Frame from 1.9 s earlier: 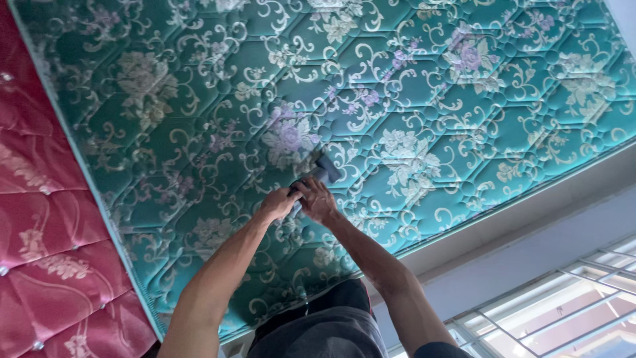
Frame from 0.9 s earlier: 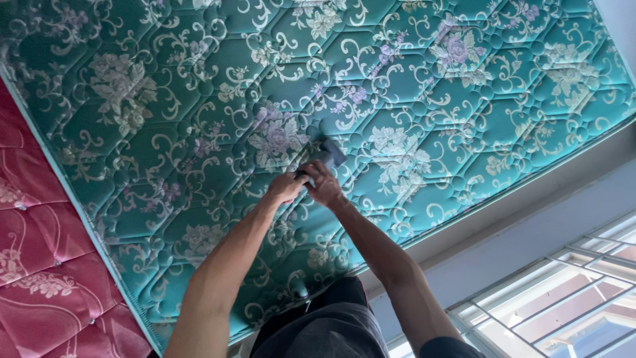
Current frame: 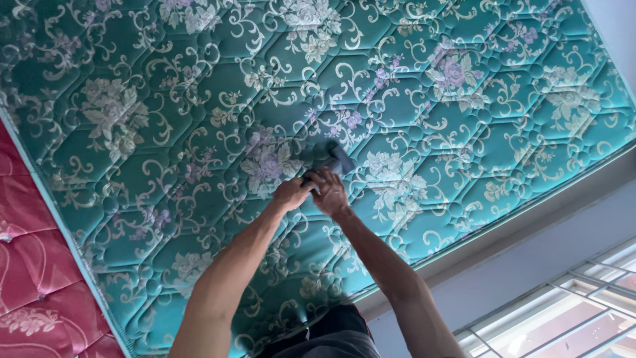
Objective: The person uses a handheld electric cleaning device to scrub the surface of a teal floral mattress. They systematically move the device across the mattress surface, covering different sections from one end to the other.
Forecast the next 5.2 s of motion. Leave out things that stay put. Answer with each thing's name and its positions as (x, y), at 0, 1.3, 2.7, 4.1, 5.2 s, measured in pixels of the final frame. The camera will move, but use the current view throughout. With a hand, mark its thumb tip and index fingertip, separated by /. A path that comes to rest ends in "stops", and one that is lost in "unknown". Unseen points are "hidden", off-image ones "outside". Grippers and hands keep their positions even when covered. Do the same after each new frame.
dark gray handheld electric scrubber: (326, 172) (284, 135) (299, 160) (282, 224) (406, 158)
left hand: (313, 186)/(308, 185) (266, 147)/(261, 155) (282, 172)/(276, 186) (261, 231)/(259, 246) (392, 167)/(381, 183)
right hand: (312, 189)/(307, 174) (268, 156)/(263, 138) (282, 181)/(279, 165) (269, 244)/(265, 228) (394, 176)/(394, 160)

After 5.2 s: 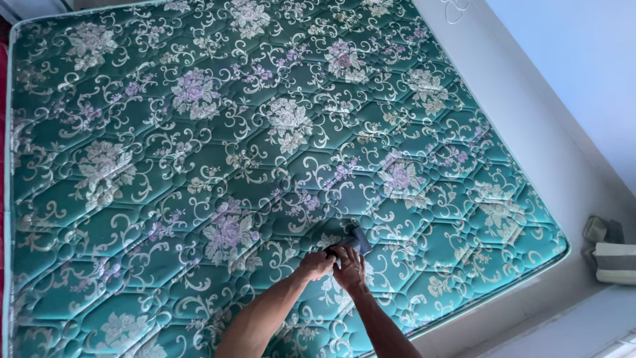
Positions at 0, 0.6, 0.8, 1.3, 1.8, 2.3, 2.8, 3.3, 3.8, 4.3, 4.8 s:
dark gray handheld electric scrubber: (345, 248) (275, 288) (242, 312) (256, 304) (349, 254) (333, 264) (276, 303) (299, 298) (366, 273) (365, 266) (288, 296)
left hand: (333, 256)/(323, 273) (264, 294)/(255, 313) (224, 317)/(213, 343) (238, 311)/(233, 318) (338, 259)/(329, 272) (319, 278)/(320, 278) (263, 300)/(253, 320) (282, 312)/(280, 313) (356, 274)/(342, 292) (358, 272)/(344, 287) (274, 297)/(264, 320)
right hand: (334, 264)/(332, 248) (261, 305)/(260, 288) (225, 331)/(223, 313) (240, 323)/(236, 305) (336, 268)/(335, 252) (318, 280)/(318, 264) (261, 318)/(258, 298) (284, 316)/(281, 300) (353, 286)/(350, 272) (352, 281)/(350, 266) (272, 313)/(271, 294)

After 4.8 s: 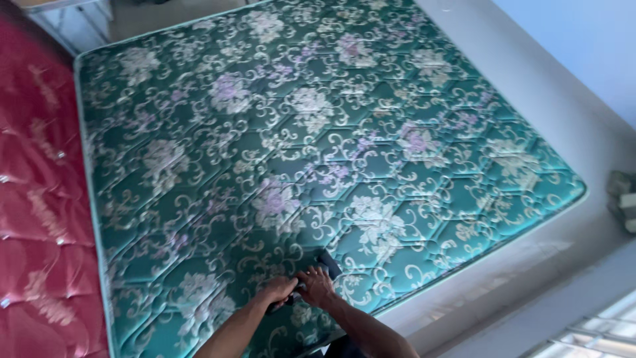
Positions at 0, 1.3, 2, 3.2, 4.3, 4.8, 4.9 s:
dark gray handheld electric scrubber: (312, 275) (414, 246) (316, 294) (403, 256) (374, 280) (425, 257) (418, 261)
left hand: (299, 276)/(291, 297) (407, 256)/(396, 269) (296, 302)/(291, 314) (389, 261)/(381, 270) (360, 290)/(354, 298) (412, 271)/(405, 273) (403, 276)/(402, 276)
right hand: (298, 290)/(297, 274) (406, 259)/(402, 246) (298, 315)/(297, 295) (388, 269)/(389, 254) (362, 293)/(363, 278) (416, 272)/(414, 255) (410, 274)/(409, 258)

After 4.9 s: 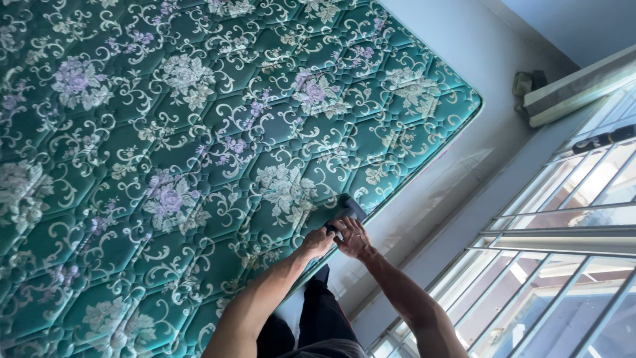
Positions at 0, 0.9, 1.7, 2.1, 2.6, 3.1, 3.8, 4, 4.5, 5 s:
dark gray handheld electric scrubber: (341, 219) (313, 245) (314, 248) (277, 276) (322, 252) (347, 224) (290, 277) (309, 259) (369, 206) (327, 234)
left hand: (332, 237)/(332, 234) (301, 270)/(301, 267) (302, 259)/(294, 271) (255, 288)/(249, 298) (305, 265)/(299, 268) (330, 244)/(333, 237) (267, 290)/(269, 284) (292, 269)/(288, 273) (360, 227)/(359, 225) (310, 254)/(311, 250)
right hand: (334, 238)/(330, 223) (303, 268)/(298, 251) (300, 267)/(298, 250) (260, 299)/(255, 280) (306, 272)/(304, 256) (334, 242)/(332, 226) (275, 294)/(269, 277) (296, 278)/(292, 261) (363, 226)/(358, 210) (315, 252)/(311, 237)

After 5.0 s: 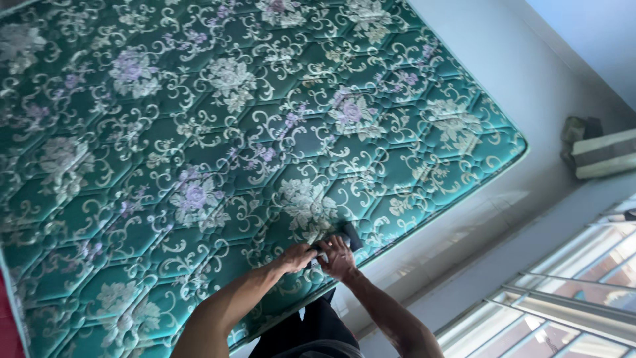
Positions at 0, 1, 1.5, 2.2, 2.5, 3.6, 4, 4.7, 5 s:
dark gray handheld electric scrubber: (334, 244) (355, 217) (356, 209) (281, 231) (316, 214) (282, 232) (301, 217) (353, 182) (311, 195)
left hand: (314, 259)/(316, 255) (343, 227)/(342, 228) (344, 223)/(342, 220) (269, 230)/(261, 244) (302, 224)/(302, 229) (265, 240)/(261, 254) (285, 231)/(284, 238) (340, 204)/(341, 201) (296, 213)/(295, 220)
right hand: (319, 258)/(317, 243) (342, 231)/(340, 217) (343, 225)/(340, 210) (272, 241)/(267, 227) (304, 228)/(300, 214) (270, 249)/(262, 234) (288, 236)/(283, 221) (342, 202)/(337, 187) (299, 218)/(294, 203)

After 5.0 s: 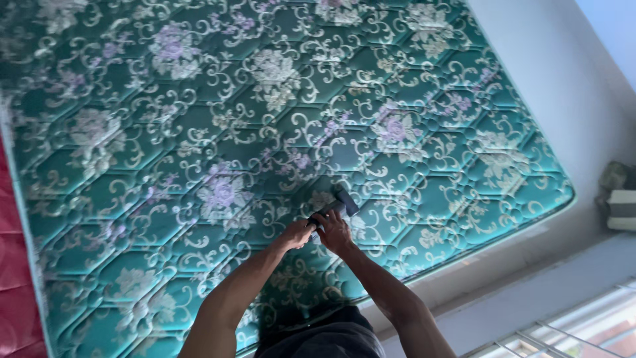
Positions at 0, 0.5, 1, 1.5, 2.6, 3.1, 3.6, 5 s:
dark gray handheld electric scrubber: (332, 210) (307, 222) (368, 189) (321, 205) (368, 180) (308, 201) (327, 190) (331, 167)
left hand: (314, 225)/(313, 232) (289, 233)/(287, 245) (351, 207)/(352, 204) (305, 209)/(294, 223) (351, 197)/(353, 195) (296, 205)/(289, 218) (312, 199)/(305, 210) (312, 188)/(315, 184)
right hand: (317, 231)/(314, 216) (295, 240)/(289, 225) (355, 206)/(353, 191) (307, 216)/(305, 203) (353, 197)/(351, 182) (298, 213)/(294, 199) (314, 203)/(311, 190) (318, 184)/(315, 168)

